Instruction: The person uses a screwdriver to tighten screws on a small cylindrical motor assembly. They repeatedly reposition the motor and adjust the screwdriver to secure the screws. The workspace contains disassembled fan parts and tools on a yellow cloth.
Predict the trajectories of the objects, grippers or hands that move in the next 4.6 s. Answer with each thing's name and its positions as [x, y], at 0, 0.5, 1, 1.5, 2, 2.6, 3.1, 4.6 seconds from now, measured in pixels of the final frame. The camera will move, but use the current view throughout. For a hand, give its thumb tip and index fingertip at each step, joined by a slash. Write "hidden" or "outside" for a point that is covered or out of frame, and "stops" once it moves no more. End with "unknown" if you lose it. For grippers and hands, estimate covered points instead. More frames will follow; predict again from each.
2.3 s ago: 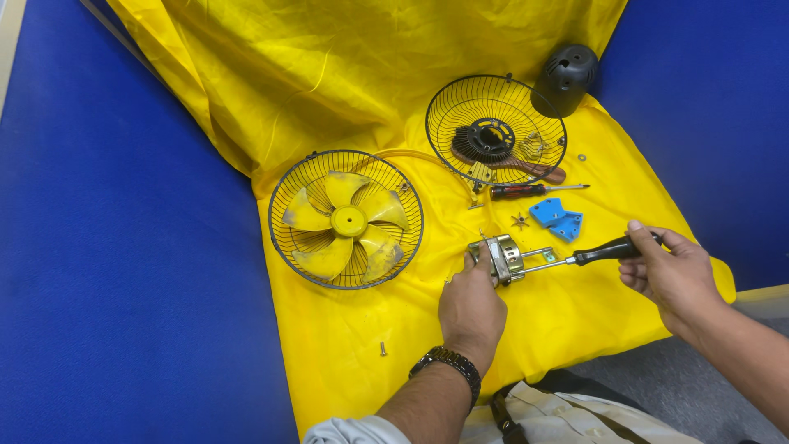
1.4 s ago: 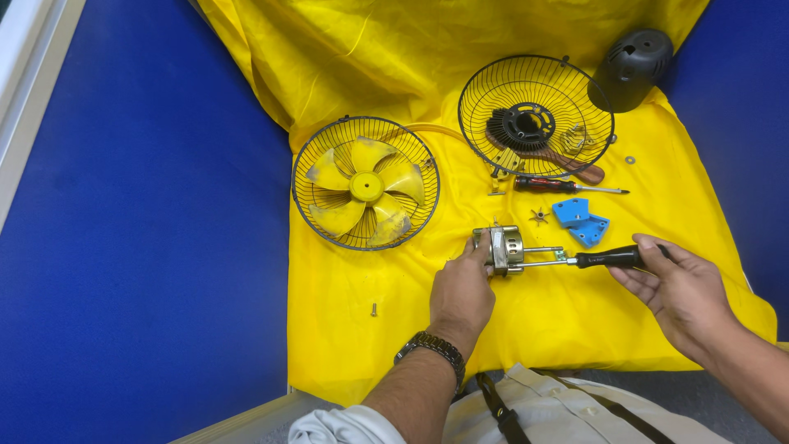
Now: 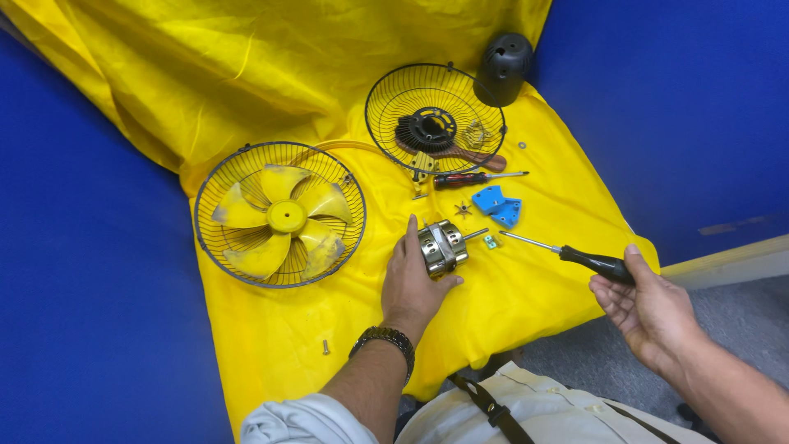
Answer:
silver cylindrical motor: [441, 247] [463, 249] stops
black-handled screwdriver: [572, 255] [564, 259] [547, 252] [558, 224] [567, 218] [543, 219] stops
left hand: [460, 284]/[408, 216] [486, 275]/[443, 252] [476, 253]/[429, 239] [397, 277]/[389, 274] [393, 269]/[388, 272] [393, 268]/[387, 270] [400, 260]/[391, 261] [446, 204]/[444, 189]
right hand: [632, 253]/[611, 273] [623, 253]/[603, 272] [603, 243]/[586, 260] [606, 232]/[597, 235] [609, 227]/[591, 240] [585, 236]/[586, 237] [587, 232]/[583, 231] [541, 237]/[530, 223]

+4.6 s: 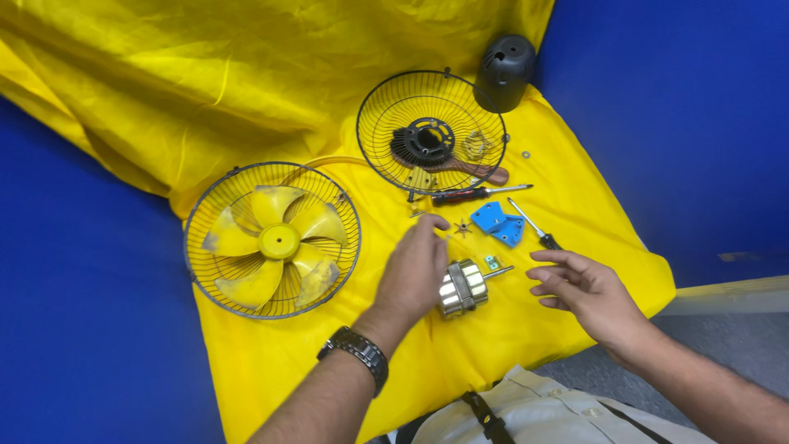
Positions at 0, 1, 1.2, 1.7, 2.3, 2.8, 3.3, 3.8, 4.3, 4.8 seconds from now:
black-handled screwdriver: [542, 236] [542, 236] [542, 236] [542, 236] [542, 236] [542, 236] [542, 236] [542, 236] [561, 229] [551, 263]
long thin screw: hidden [497, 290] [486, 289] [479, 292] [477, 294] hidden hidden hidden hidden hidden
left hand: [443, 244]/[440, 228] [459, 323]/[442, 323] [464, 312]/[447, 316] [467, 312]/[454, 316] [472, 316]/[462, 313] [471, 324]/[463, 310] stops
right hand: [546, 278]/[534, 259] [523, 291]/[514, 289] [515, 292]/[507, 291] [506, 297]/[500, 294] [503, 303]/[491, 302] [501, 311]/[487, 299] [503, 316]/[487, 302] [564, 276]/[580, 251] [598, 261]/[596, 246] [613, 238]/[595, 247]

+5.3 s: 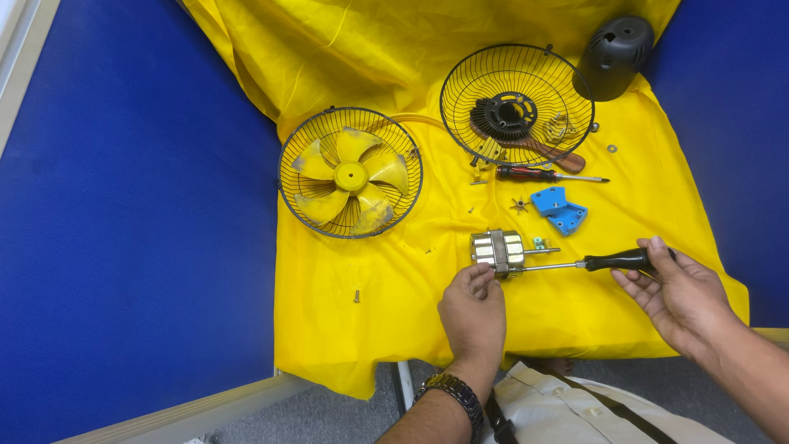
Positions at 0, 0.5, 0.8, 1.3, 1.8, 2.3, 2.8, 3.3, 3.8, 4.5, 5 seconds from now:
right hand: [657, 243]/[638, 252] [657, 244]/[634, 253] [659, 243]/[637, 250] [658, 240]/[640, 239] [664, 236]/[645, 229] [665, 233]/[646, 227] [666, 238]/[650, 231] [670, 237]/[653, 230] [673, 243]/[654, 238] [668, 239]/[652, 234] [651, 239]/[637, 236]

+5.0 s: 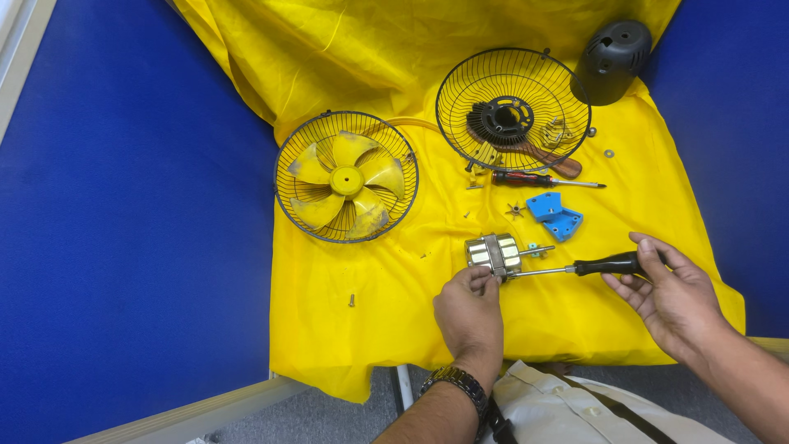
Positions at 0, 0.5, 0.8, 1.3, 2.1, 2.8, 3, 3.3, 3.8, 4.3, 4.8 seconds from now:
black-handled screwdriver: [584, 268] [587, 264] [588, 262] [586, 266] [583, 252] [583, 262] [585, 257] [584, 258] [581, 255] stops
right hand: [645, 246]/[631, 242] [652, 242]/[636, 238] [656, 238]/[635, 234] [654, 243]/[626, 246] [641, 228]/[623, 220] [638, 251]/[620, 235] [634, 231]/[618, 230] [648, 228]/[623, 230] [648, 229]/[623, 227] [645, 226]/[623, 220] [642, 219]/[622, 220]

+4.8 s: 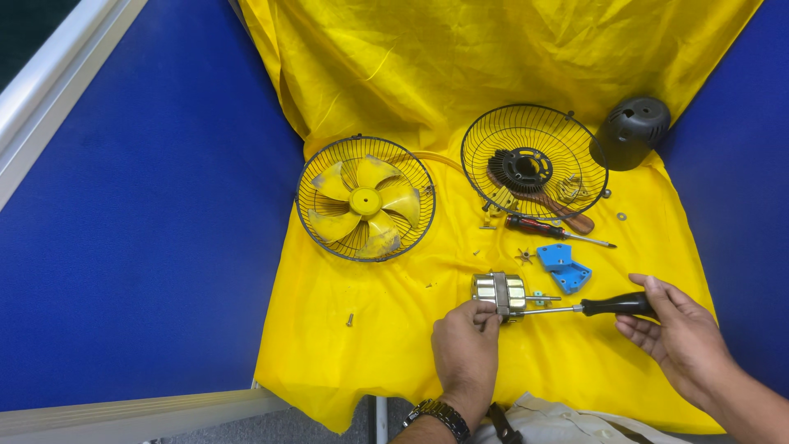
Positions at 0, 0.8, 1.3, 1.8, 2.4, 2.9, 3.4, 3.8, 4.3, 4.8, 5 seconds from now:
right hand: [655, 284]/[633, 282] [655, 290]/[634, 281] [649, 288]/[632, 279] [656, 285]/[636, 274] [662, 294]/[644, 280] [662, 289]/[641, 279] [665, 296]/[639, 289] [657, 297]/[637, 297] [660, 295]/[634, 303] [654, 296]/[629, 300] [662, 303]/[635, 293]

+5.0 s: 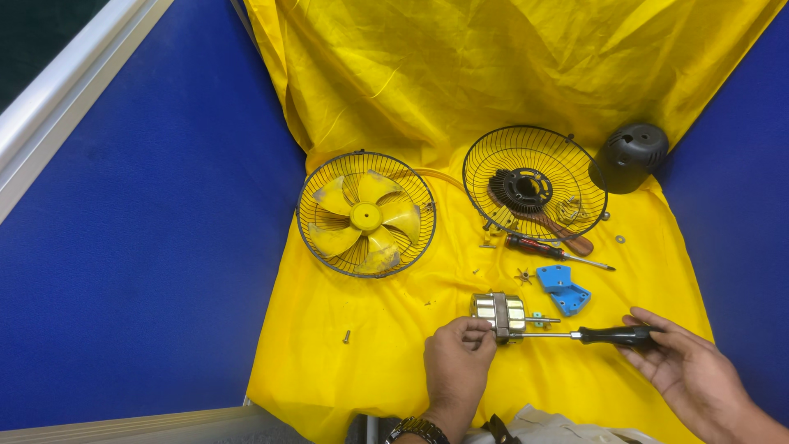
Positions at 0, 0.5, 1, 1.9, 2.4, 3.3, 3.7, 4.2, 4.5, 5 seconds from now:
right hand: [661, 327]/[633, 315] [662, 320]/[633, 311] [659, 321]/[632, 311] [656, 318]/[626, 321] [651, 325]/[627, 319] [651, 322]/[635, 311] [648, 330]/[637, 318] [648, 335]/[625, 325] [647, 327]/[633, 331] [651, 321]/[626, 323]

